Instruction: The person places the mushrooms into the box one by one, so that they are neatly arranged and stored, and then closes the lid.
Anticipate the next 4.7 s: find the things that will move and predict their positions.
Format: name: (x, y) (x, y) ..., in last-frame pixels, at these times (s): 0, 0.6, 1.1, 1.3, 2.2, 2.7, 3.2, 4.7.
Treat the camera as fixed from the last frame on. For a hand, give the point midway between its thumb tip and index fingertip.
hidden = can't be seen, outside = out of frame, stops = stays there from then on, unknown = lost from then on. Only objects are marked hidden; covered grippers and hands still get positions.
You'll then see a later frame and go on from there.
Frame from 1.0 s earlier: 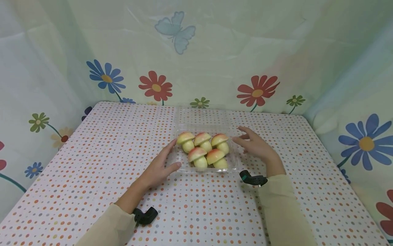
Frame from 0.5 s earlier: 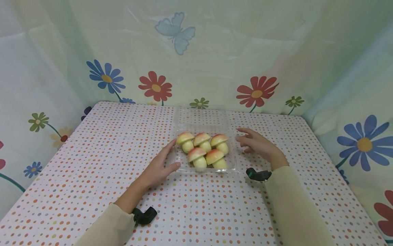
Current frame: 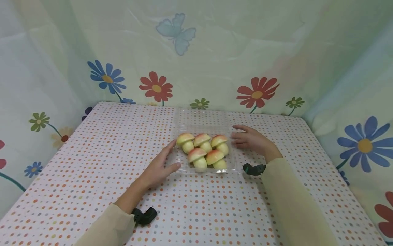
clear plastic clamshell box lid: (203, 120) (203, 119) (204, 114) (204, 108) (205, 109) (205, 131) (204, 138) hidden
right hand: (240, 130) (239, 128) (240, 126) (240, 126) (242, 128) (245, 128) (245, 139) unknown

